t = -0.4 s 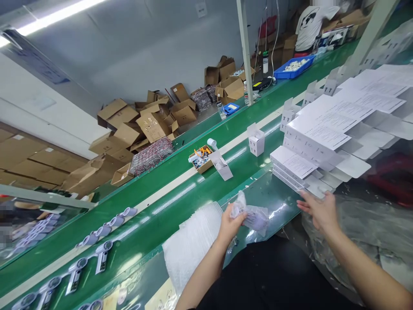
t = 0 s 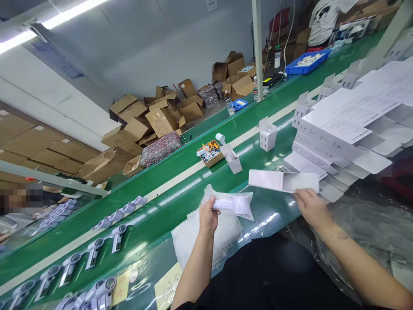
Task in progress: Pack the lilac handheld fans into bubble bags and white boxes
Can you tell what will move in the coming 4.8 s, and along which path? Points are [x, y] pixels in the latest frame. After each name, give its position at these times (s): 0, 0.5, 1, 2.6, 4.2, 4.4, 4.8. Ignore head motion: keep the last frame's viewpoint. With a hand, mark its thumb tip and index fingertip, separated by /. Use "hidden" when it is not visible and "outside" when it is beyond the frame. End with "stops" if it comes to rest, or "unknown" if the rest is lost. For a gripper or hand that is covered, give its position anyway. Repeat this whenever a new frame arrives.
lilac handheld fan: [231, 204] [235, 197] [245, 195] hidden hidden hidden hidden
clear bubble bag: [229, 203] [233, 197] [240, 190] hidden hidden hidden hidden
stack of bubble bags: [203, 239] [203, 239] [203, 239] [202, 234] [213, 229] [209, 233] [212, 233]
white product box: [281, 181] [251, 196] [250, 200] [212, 175] [230, 162] stops
left hand: [215, 197]/[216, 197] [223, 194]/[222, 195] [241, 192]/[236, 188] [209, 250]/[219, 253] unknown
right hand: [293, 193]/[293, 193] [253, 209]/[252, 198] [254, 208]/[251, 196] [208, 179]/[207, 172] [232, 236]/[229, 218] [230, 236]/[228, 219] [227, 236]/[227, 217]

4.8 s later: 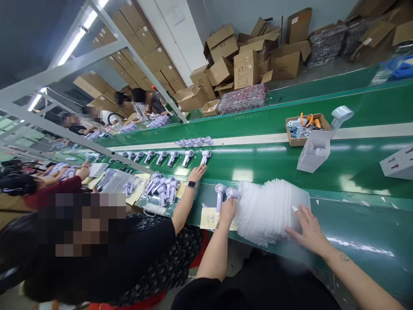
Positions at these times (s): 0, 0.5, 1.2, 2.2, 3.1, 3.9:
lilac handheld fan: [231, 195] [227, 192] [399, 273] [403, 297] [411, 305] outside
clear bubble bag: hidden hidden [305, 212] [360, 217] [361, 224] [404, 273]
left hand: [233, 198]/[234, 202] [233, 199]/[230, 201] [312, 242]/[308, 238] [375, 250]/[376, 253] [384, 275]/[383, 270] [390, 266]/[388, 265]
right hand: [287, 227]/[293, 209] [315, 221]/[315, 218] [396, 253]/[382, 252] [388, 276]/[376, 256] [394, 274]/[386, 260] outside

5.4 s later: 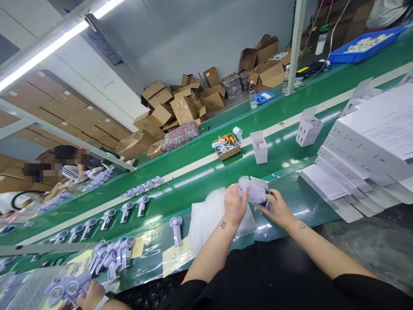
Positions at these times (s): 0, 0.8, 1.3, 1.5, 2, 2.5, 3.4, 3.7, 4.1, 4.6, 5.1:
lilac handheld fan: [253, 192] [242, 165] hidden hidden hidden hidden hidden hidden hidden hidden hidden
lilac handheld fan: [176, 229] [176, 229] [174, 228] [176, 220] [271, 201] [265, 222] [266, 226] [272, 232] [273, 229] [274, 209] [249, 205]
clear bubble bag: [249, 189] [241, 165] hidden hidden hidden hidden hidden hidden hidden hidden hidden
clear bubble bag: [245, 220] [245, 220] [245, 220] [245, 220] [243, 211] [246, 200] [253, 192] [253, 204] [269, 221] [274, 217] [248, 206]
white product box: [259, 192] [245, 166] [247, 154] stops
white product box: hidden hidden hidden hidden [323, 188] [323, 188] [323, 188] [323, 188] [323, 188] [323, 188] [310, 192]
left hand: [247, 189]/[242, 186] [216, 209]/[220, 208] [179, 234]/[175, 237] [178, 225]/[183, 230] [245, 233]/[245, 228] [251, 216]/[246, 216] [243, 215]/[245, 212] [258, 222]/[258, 223] [263, 223]/[263, 222] [276, 219]/[272, 202] [236, 194]/[235, 193]
right hand: [262, 208]/[264, 198] [245, 171]/[244, 159] [236, 172]/[237, 164] [237, 202]/[241, 202] [268, 198]/[267, 195] [261, 217]/[256, 212] [259, 217]/[264, 211] [263, 219]/[266, 214] [277, 220]/[282, 221] [288, 203]/[288, 203] [308, 205]/[317, 206]

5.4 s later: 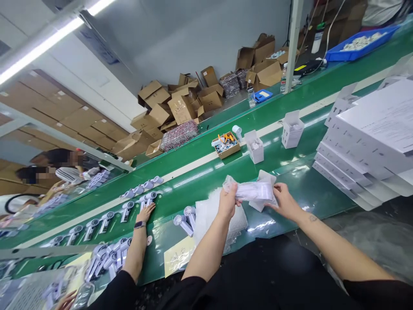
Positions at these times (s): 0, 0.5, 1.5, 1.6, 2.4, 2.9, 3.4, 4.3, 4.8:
lilac handheld fan: [183, 224] [183, 224] [181, 225] [179, 224] [269, 207] [264, 217] [262, 218] [257, 221] [262, 224]
clear bubble bag: hidden hidden hidden hidden [232, 206] [242, 204] [238, 198] [240, 196] [252, 209]
white product box: [265, 190] [260, 197] [225, 161] [226, 161] [234, 156] stops
left hand: [235, 183]/[235, 187] [256, 194]/[252, 187] [187, 227]/[187, 231] [185, 227]/[186, 232] [238, 224]/[238, 226] [246, 216]/[247, 214] [250, 213]/[249, 212] [239, 214]/[243, 213] [247, 220]/[250, 218]
right hand: [268, 203]/[269, 192] [258, 206]/[257, 198] [229, 164]/[226, 157] unknown

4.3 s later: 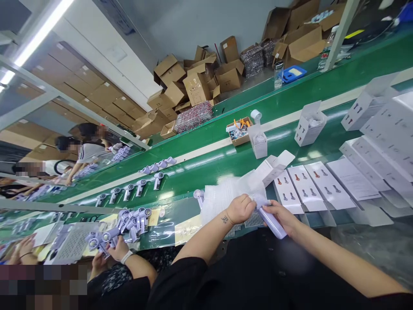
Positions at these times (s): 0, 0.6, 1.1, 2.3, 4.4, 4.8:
lilac handheld fan: [270, 216] [273, 221] [280, 228] [231, 141] hidden hidden
lilac handheld fan: [199, 198] [199, 198] [199, 198] [199, 198] [193, 195] [256, 195]
clear bubble bag: [253, 188] [264, 202] [264, 207] [230, 145] hidden hidden
white product box: [270, 171] [270, 171] [270, 171] [253, 155] [263, 142] [263, 142]
left hand: [250, 206]/[254, 205] [257, 213]/[261, 211] [262, 216]/[267, 213] [217, 146]/[217, 148] [196, 200]/[196, 201] [251, 205]/[252, 203]
right hand: [263, 207]/[267, 205] [271, 207]/[277, 209] [276, 211]/[282, 218] [248, 156]/[248, 145] [255, 175]/[257, 172] [253, 190]/[252, 188]

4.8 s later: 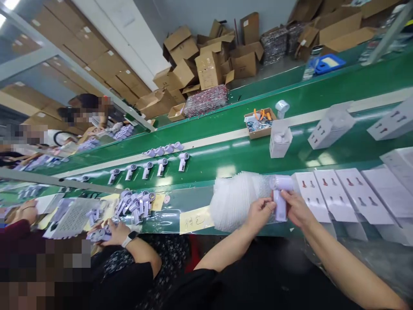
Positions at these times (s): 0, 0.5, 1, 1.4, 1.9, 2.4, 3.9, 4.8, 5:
lilac handheld fan: [281, 196] [331, 231] [318, 233] [321, 244] [339, 253] [320, 246] [323, 234] [252, 192] [252, 186]
clear bubble bag: [261, 191] [270, 192] [287, 194] [288, 194] [298, 199] [293, 201] [321, 232] [246, 189] [246, 183]
white product box: [310, 195] [310, 195] [310, 195] [310, 195] [310, 195] [310, 195] [310, 195] [302, 183] [301, 185]
left hand: [274, 207]/[273, 203] [274, 217]/[271, 215] [280, 209]/[283, 210] [291, 224]/[295, 226] [289, 210]/[291, 204] [288, 213]/[289, 212] [304, 227]/[299, 219] [239, 189]/[236, 190] [237, 185]/[233, 185]
right hand: [281, 192]/[277, 189] [324, 219]/[320, 215] [310, 223]/[301, 215] [308, 227]/[304, 222] [336, 243]/[317, 229] [313, 233]/[303, 222] [332, 232]/[340, 236] [294, 203]/[291, 207] [292, 198]/[287, 196]

